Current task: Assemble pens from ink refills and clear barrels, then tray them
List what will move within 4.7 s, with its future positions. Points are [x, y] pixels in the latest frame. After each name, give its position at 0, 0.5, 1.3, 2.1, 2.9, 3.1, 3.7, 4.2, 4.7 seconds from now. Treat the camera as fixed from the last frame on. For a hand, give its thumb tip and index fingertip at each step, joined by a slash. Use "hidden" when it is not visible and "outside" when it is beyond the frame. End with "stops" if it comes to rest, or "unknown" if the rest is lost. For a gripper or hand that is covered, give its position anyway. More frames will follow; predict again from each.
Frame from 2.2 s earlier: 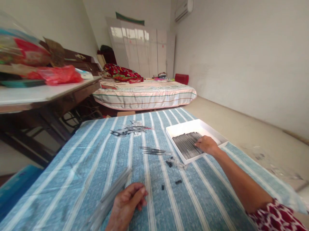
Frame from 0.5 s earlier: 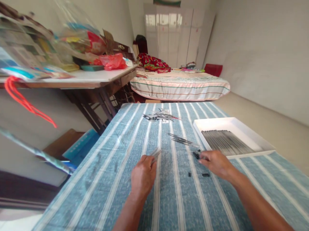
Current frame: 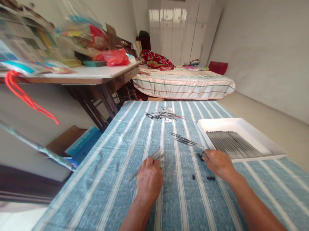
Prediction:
clear pen barrel: hidden hidden hidden [157, 163] [161, 167] [165, 168] [167, 170] [171, 170] [171, 166]
black ink refill: hidden hidden hidden [187, 143] [186, 154] [185, 156] [183, 158] [175, 166] hidden
left hand: [160, 168]/[159, 169] [162, 167]/[161, 169] [161, 168]/[161, 168] [162, 170]/[162, 166] [165, 167]/[167, 168] [168, 168]/[171, 167] [169, 170]/[173, 172] [174, 171]/[178, 172] [175, 169]/[178, 161]
right hand: [204, 157]/[206, 159] [204, 156]/[205, 157] [205, 156]/[204, 156] [196, 148]/[195, 147] [198, 153]/[197, 155] [198, 154]/[195, 157] [197, 156]/[194, 157] [186, 167]/[180, 165] [204, 155]/[202, 155]

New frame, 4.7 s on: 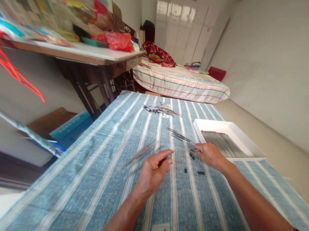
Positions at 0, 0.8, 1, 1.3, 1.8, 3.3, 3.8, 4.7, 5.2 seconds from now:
clear pen barrel: [167, 158] [169, 163] [169, 163] [170, 163] [171, 164] [172, 168] stops
small black pen tip: hidden hidden [190, 150] [184, 158] [178, 161] [177, 166] stops
left hand: [170, 160]/[174, 153] [173, 166]/[177, 161] [173, 166]/[178, 162] [175, 166]/[179, 161] [176, 168]/[179, 167] [176, 173]/[176, 170] [175, 171]/[176, 170] stops
right hand: [197, 151]/[195, 151] [193, 152]/[192, 154] [191, 151]/[191, 153] [185, 160]/[186, 160] [180, 164]/[179, 163] [179, 167]/[179, 171] [177, 164]/[183, 175] [176, 167]/[180, 172] [176, 165]/[182, 175]

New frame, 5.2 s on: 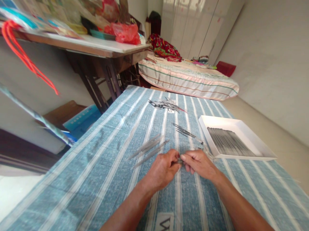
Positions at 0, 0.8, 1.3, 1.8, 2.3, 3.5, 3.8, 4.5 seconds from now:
clear pen barrel: [178, 162] [178, 163] [179, 162] [173, 154] [172, 153] [170, 156] [169, 156] [170, 153]
small black pen tip: [180, 159] hidden hidden [178, 151] [176, 148] hidden hidden hidden
left hand: [179, 164]/[180, 163] [179, 166]/[181, 165] [178, 163]/[181, 169] [175, 156]/[172, 161] [174, 155]/[171, 160] [167, 143]/[165, 145] [167, 143]/[166, 146] [169, 144]/[168, 148]
right hand: [181, 158]/[187, 168] [182, 160]/[186, 168] [182, 158]/[187, 167] [204, 144]/[204, 148] [204, 150]/[202, 151] [183, 174]/[186, 176] [181, 170]/[182, 174] [181, 166]/[181, 170]

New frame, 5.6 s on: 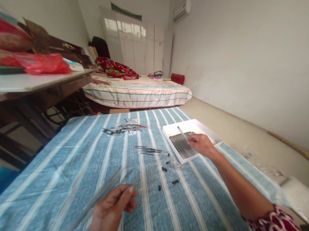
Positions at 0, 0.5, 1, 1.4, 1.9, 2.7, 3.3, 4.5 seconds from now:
clear pen barrel: [185, 135] [191, 138] [191, 139] [192, 138] [192, 139] hidden hidden hidden
clear pen barrel: hidden hidden hidden hidden hidden [112, 204] [120, 205] [122, 199]
right hand: [189, 144]/[188, 146] [194, 142]/[194, 144] [193, 142]/[195, 146] [192, 141]/[195, 146] [193, 140]/[197, 145] [167, 165]/[170, 168] [169, 162]/[170, 165] [158, 161]/[159, 162]

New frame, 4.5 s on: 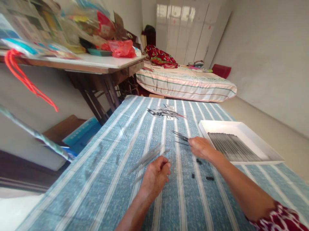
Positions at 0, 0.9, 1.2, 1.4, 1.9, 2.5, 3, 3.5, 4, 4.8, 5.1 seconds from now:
clear pen barrel: [164, 164] [169, 165] [170, 168] [170, 168] [172, 170] [172, 163] [173, 163] [176, 168] [176, 170] [177, 174] [178, 174]
black ink refill: [184, 144] [186, 155] [185, 157] [184, 157] [183, 162] hidden hidden hidden hidden hidden hidden
small black pen tip: hidden hidden hidden hidden hidden hidden [198, 159] [187, 162] [183, 165] [184, 170] [184, 171]
left hand: [169, 164]/[170, 167] [172, 167]/[173, 171] [174, 168]/[175, 174] [175, 169]/[176, 173] [177, 172]/[177, 175] [176, 166]/[175, 165] [177, 167]/[180, 160] [181, 172]/[185, 165] [182, 174]/[187, 172] [183, 177]/[186, 179] [182, 177]/[185, 180]
right hand: [193, 147]/[192, 148] [200, 152]/[197, 154] [200, 152]/[196, 154] [200, 152]/[196, 155] [196, 157]/[195, 160] [203, 156]/[201, 158] [200, 160]/[201, 164] [189, 164]/[184, 164] [186, 166]/[183, 169] [184, 169]/[190, 178] [184, 168]/[186, 172]

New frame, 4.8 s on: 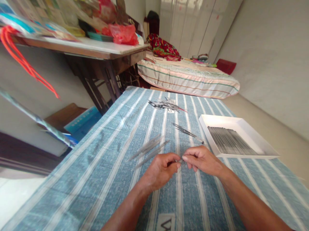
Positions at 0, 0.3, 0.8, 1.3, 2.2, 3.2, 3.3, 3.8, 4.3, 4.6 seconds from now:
left hand: [181, 165]/[184, 167] [180, 165]/[182, 168] [179, 165]/[182, 168] [180, 168]/[182, 172] [181, 169]/[183, 174] [178, 168]/[178, 174] [177, 167]/[177, 174] [175, 166]/[175, 171] stops
right hand: [182, 158]/[187, 166] [182, 157]/[183, 160] [182, 161]/[183, 161] [182, 159]/[190, 170] [183, 161]/[188, 169] [182, 159]/[189, 170] [182, 159]/[190, 170] [192, 148]/[192, 151] [195, 147]/[194, 146] [195, 148]/[195, 145]

